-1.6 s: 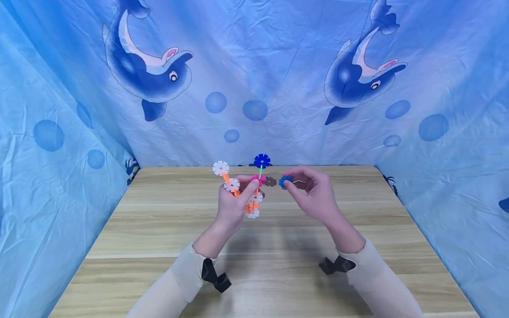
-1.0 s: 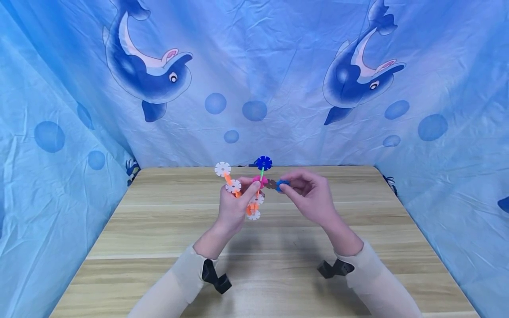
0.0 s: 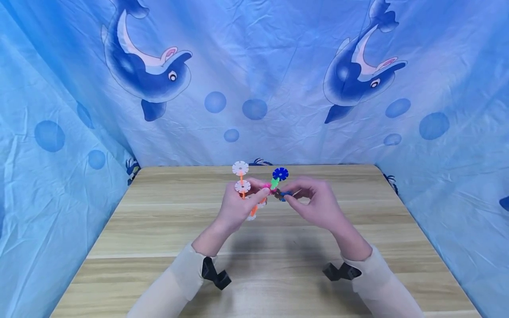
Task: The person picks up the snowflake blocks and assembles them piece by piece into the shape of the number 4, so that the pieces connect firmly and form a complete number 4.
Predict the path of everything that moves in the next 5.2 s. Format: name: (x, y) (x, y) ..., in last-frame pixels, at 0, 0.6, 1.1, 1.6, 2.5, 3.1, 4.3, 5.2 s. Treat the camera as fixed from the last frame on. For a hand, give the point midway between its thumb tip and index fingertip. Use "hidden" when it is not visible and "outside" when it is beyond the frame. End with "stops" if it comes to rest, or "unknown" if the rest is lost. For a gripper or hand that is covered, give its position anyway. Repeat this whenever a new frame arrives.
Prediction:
multicolored snowflake block assembly: (258, 191) (264, 178) (266, 172) (261, 174) (248, 172) (250, 175) (255, 178) (265, 182)
light blue snowflake block: (285, 195) (287, 190) (286, 187) (276, 192) (263, 187) (264, 191) (267, 196) (275, 202)
orange snowflake block: hidden (254, 205) (254, 205) (254, 205) (254, 205) (254, 205) (267, 208) (297, 166)
left hand: (265, 190) (257, 181) (264, 185) (263, 175) (253, 176) (253, 179) (257, 182) (266, 183)
right hand: (279, 196) (287, 190) (286, 187) (277, 193) (271, 185) (248, 195) (259, 212) (293, 168)

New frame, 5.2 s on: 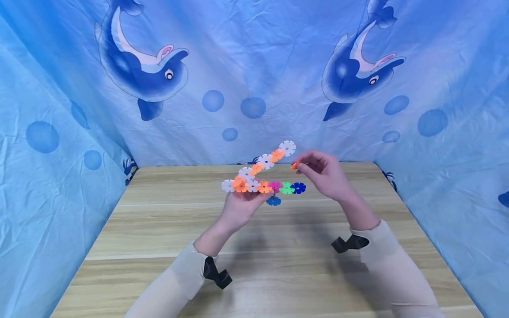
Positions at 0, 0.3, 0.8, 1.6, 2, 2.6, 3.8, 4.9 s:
multicolored snowflake block assembly: (263, 181) (265, 182) (263, 181) (260, 181) (260, 180) (257, 181) (252, 179) (257, 181)
light blue snowflake block: (274, 201) (276, 202) (271, 203) (267, 203) (268, 202) (266, 201) (264, 198) (268, 201)
orange snowflake block: (295, 165) (284, 177) (276, 179) (270, 176) (270, 175) (271, 178) (265, 175) (272, 178)
left hand: (264, 182) (266, 181) (264, 180) (261, 180) (262, 180) (256, 180) (252, 180) (257, 182)
right hand: (291, 166) (282, 176) (275, 180) (270, 182) (271, 182) (277, 177) (259, 177) (251, 197)

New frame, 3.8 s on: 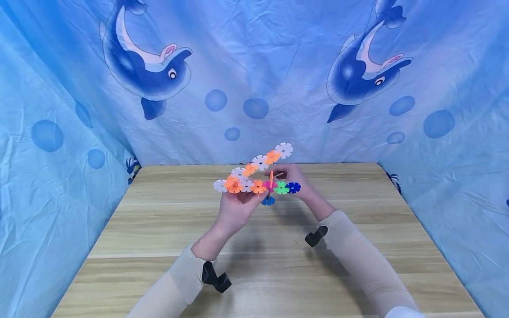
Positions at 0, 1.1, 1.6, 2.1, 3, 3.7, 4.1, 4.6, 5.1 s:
brown snowflake block: hidden hidden hidden hidden (288, 178) (292, 166) (290, 169) (282, 171) (279, 173)
right hand: (262, 178) (254, 198) unknown

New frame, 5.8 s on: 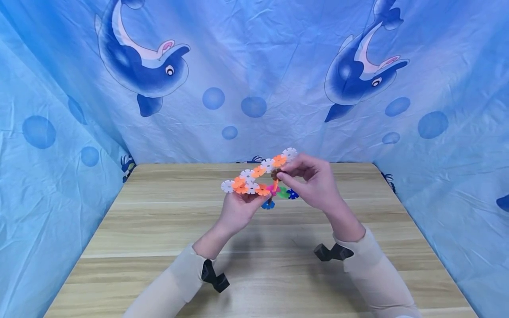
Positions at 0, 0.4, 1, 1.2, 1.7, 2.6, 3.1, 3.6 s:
multicolored snowflake block assembly: (261, 184) (261, 180) (256, 175) (264, 175) (271, 186) (268, 202) (266, 205) hidden
light blue snowflake block: (268, 205) (269, 203) (267, 200) (275, 201) (282, 211) (276, 223) (273, 225) hidden
orange snowflake block: (276, 184) (277, 179) (269, 172) (275, 170) (280, 181) (276, 197) (273, 201) hidden
brown snowflake block: (277, 174) (277, 169) (269, 162) (275, 161) (281, 171) (275, 190) (273, 197) hidden
left hand: (262, 186) (262, 180) (255, 177) (250, 181) (240, 193) (240, 204) (240, 206) unknown
right hand: (277, 176) (277, 172) (277, 187) (283, 187) (288, 195) (279, 209) (277, 212) unknown

